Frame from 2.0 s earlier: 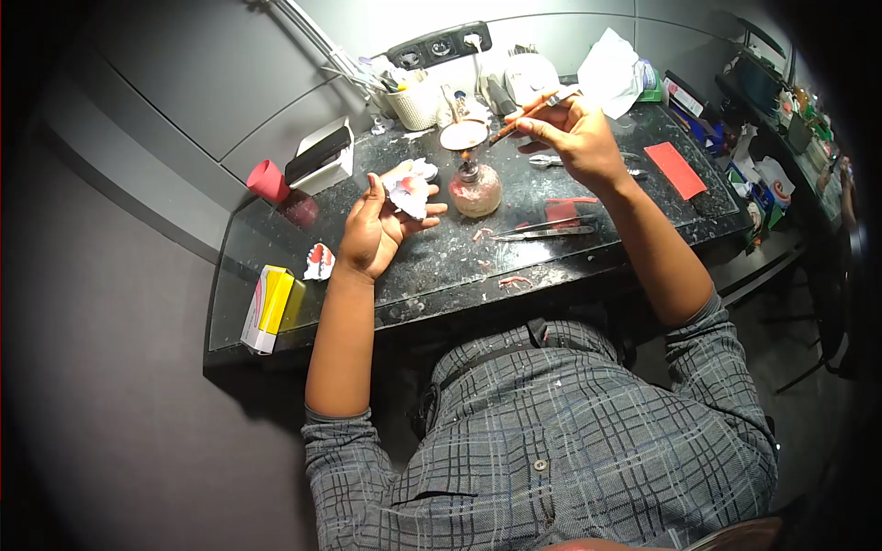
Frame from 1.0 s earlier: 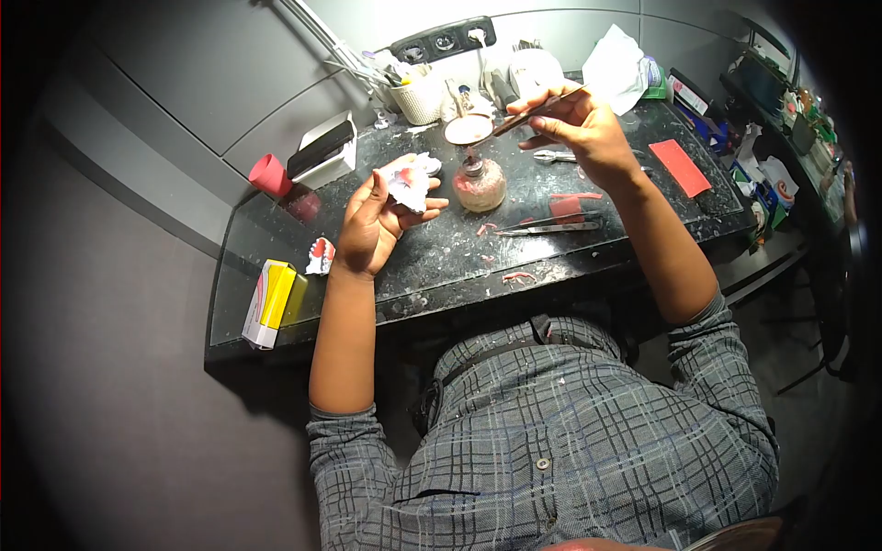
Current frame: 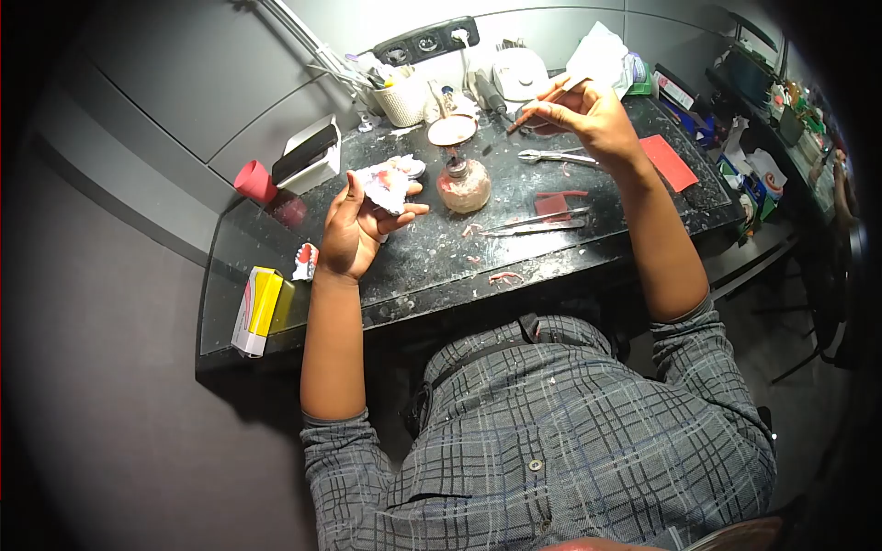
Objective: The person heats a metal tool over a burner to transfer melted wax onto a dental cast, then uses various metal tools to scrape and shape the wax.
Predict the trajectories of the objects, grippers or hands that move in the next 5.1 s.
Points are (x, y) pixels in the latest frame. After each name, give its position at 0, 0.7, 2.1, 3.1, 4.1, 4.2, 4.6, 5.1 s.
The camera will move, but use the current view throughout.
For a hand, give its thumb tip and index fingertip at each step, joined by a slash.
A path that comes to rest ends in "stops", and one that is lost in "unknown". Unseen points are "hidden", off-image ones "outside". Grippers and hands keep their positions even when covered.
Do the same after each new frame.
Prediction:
white dental cast with red wax: (384, 187) (390, 183) (410, 194) stops
wax knife with wooden handle: (540, 103) (520, 102) (513, 119) (489, 151) (512, 109) (522, 103) (517, 105) (513, 120)
left hand: (347, 167)/(396, 165) (400, 204)/(398, 162) (425, 218)/(405, 167) (429, 222)/(413, 173) (423, 215)/(410, 169) (422, 213)/(410, 167) (421, 212)/(409, 166) (406, 197)/(399, 158)
right hand: (538, 103)/(537, 99) (529, 96)/(527, 93) (515, 114)/(511, 109) (491, 157)/(483, 141) (521, 106)/(517, 99) (527, 97)/(525, 93) (522, 102)/(520, 98) (511, 118)/(510, 110)

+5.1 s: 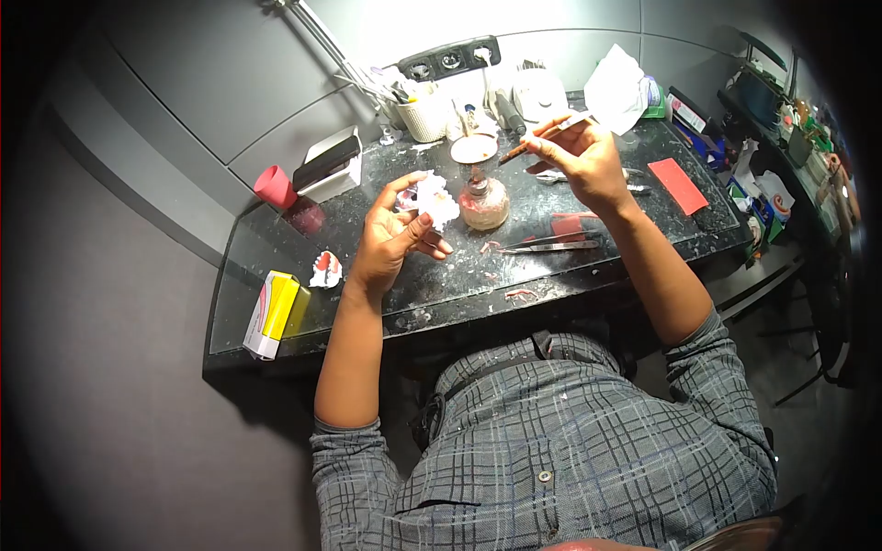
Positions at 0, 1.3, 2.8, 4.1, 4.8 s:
wax knife with wooden handle: (535, 142) (511, 170) (524, 163) (510, 180) (509, 178)
left hand: (430, 212)/(423, 173) (417, 202)/(439, 186) (458, 230)/(431, 185) stops
right hand: (533, 140)/(532, 132) (508, 177)/(504, 161) (518, 160)/(522, 149) (500, 185)/(499, 169) (509, 184)/(506, 166)

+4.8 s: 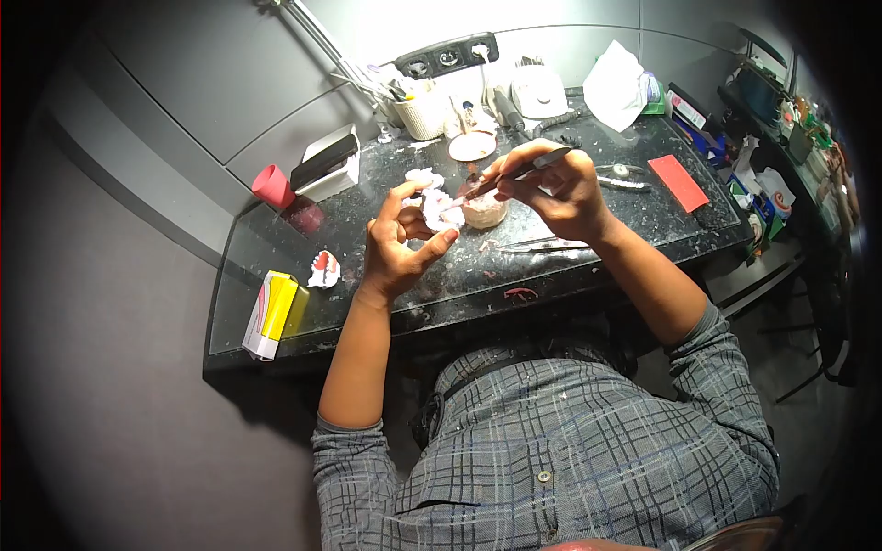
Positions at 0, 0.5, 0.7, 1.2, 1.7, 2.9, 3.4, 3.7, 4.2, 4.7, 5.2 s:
white dental cast with red wax: (441, 211) (441, 212) (440, 213) (437, 211) (423, 205) (421, 204) (423, 206) (427, 206) (429, 208) (431, 197) (427, 193)
wax knife with wooden handle: (507, 176) (512, 163) (513, 159) (513, 158) (543, 126) (534, 138) (512, 162) (512, 162) (508, 167) (538, 131) (534, 142)
left hand: (453, 227)/(427, 178) (442, 231)/(423, 175) (440, 231)/(421, 176) (430, 221)/(421, 173) (403, 199)/(416, 170) (392, 197)/(423, 172) (392, 197)/(425, 171) (396, 196)/(426, 170) (401, 198)/(428, 171) (424, 212)/(412, 158) (430, 212)/(407, 157)
right hand: (507, 182)/(504, 164) (515, 167)/(508, 153) (514, 162)/(507, 148) (519, 156)/(513, 145) (545, 117)/(547, 114) (535, 129)/(533, 125) (521, 160)/(514, 146) (514, 169)/(507, 149) (508, 171)/(501, 154) (543, 126)/(541, 122) (531, 136)/(531, 131)

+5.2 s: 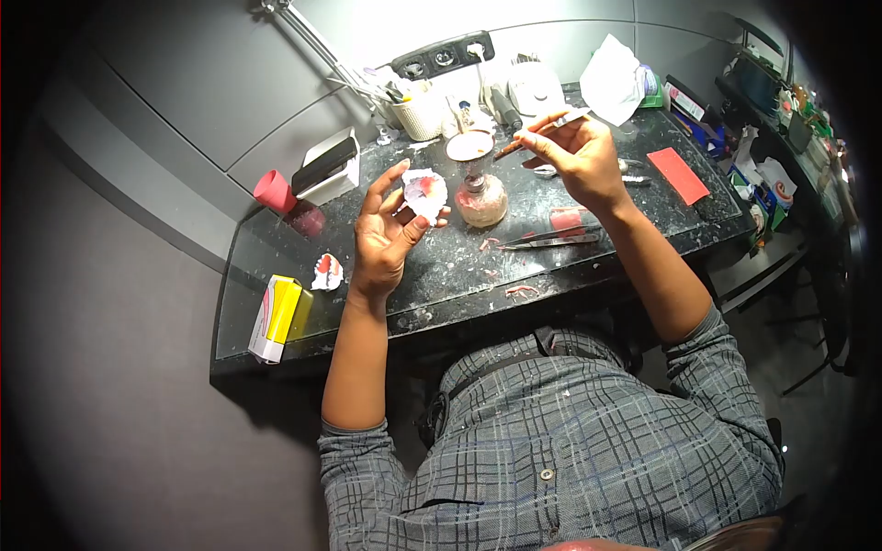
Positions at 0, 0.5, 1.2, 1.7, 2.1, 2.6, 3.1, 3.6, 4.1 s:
wax knife with wooden handle: (529, 139) (529, 140) (505, 155) (507, 156) (504, 155) (504, 158) (511, 155) (501, 163) (502, 163)
right hand: (526, 134)/(526, 129) (525, 135)/(525, 131) (515, 146)/(509, 138) (516, 146)/(512, 139) (514, 146)/(508, 138) (512, 151)/(506, 142) (520, 149)/(514, 142) (512, 156)/(506, 146) (511, 155)/(505, 146)

